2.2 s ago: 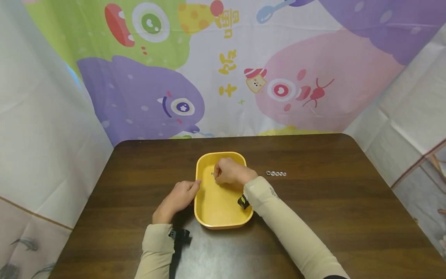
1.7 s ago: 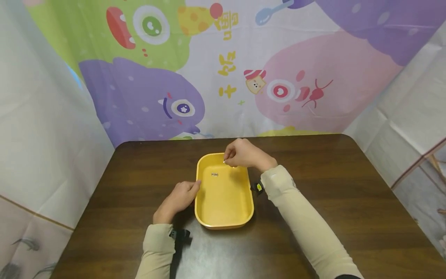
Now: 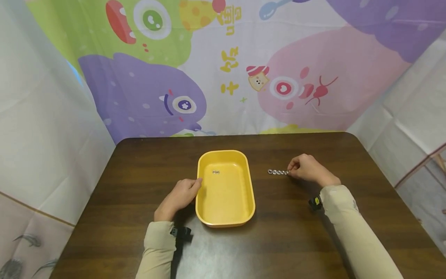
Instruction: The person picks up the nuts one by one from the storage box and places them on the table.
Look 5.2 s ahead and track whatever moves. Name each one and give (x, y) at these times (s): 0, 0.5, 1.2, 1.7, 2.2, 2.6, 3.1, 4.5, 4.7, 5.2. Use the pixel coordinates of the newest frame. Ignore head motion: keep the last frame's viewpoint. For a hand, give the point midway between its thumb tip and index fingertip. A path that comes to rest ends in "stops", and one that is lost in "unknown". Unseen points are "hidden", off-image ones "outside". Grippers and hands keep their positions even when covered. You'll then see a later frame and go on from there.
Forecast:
right hand: (284, 171) (287, 172) (287, 172) (285, 171) (281, 160) (268, 152) (246, 153) (217, 155) (215, 159) (216, 166)

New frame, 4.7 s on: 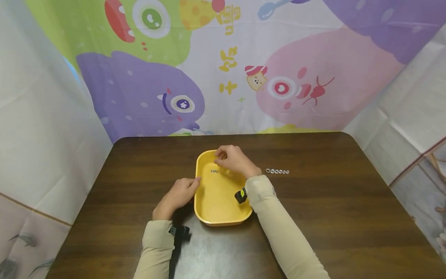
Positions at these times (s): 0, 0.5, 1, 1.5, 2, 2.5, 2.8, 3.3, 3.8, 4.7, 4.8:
small silver hex nut: (216, 171) (216, 171) (215, 171) (215, 171) (218, 168) (221, 165) (227, 164) (243, 161) (253, 159) (270, 161) (272, 163)
right hand: (213, 158) (214, 165) (215, 169) (216, 171) (218, 167) (220, 164) (226, 163) (239, 160) (251, 158) (268, 161) (268, 162)

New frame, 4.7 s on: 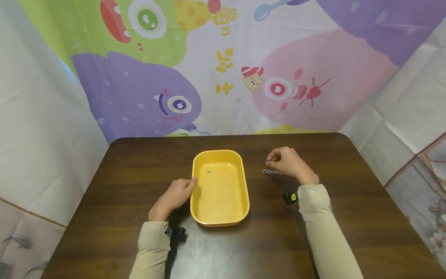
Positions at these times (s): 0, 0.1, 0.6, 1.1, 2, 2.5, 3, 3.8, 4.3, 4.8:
small silver hex nut: (267, 162) (269, 163) (275, 166) (282, 169) (287, 172) stops
right hand: (265, 162) (265, 163) (271, 165) (278, 168) (283, 171) (283, 171) (282, 171) (281, 167) (271, 157) (253, 151)

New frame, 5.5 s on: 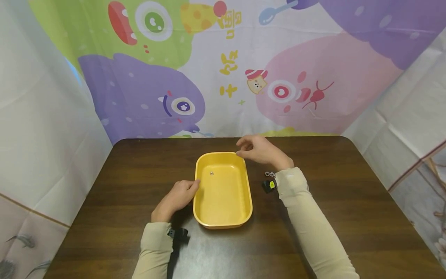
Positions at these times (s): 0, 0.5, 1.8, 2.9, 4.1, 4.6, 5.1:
small silver hex nut: (212, 174) (212, 174) (212, 174) (211, 174) (219, 164) (234, 160) (251, 159)
right hand: (234, 150) (220, 154) (209, 166) (212, 172) (217, 162) (231, 157) (249, 159)

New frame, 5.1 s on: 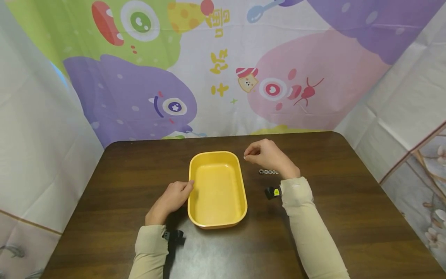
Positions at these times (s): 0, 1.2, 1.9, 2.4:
small silver hex nut: (245, 157) (280, 173) (289, 172) (287, 172)
right hand: (242, 157) (277, 172) (285, 171) (283, 171)

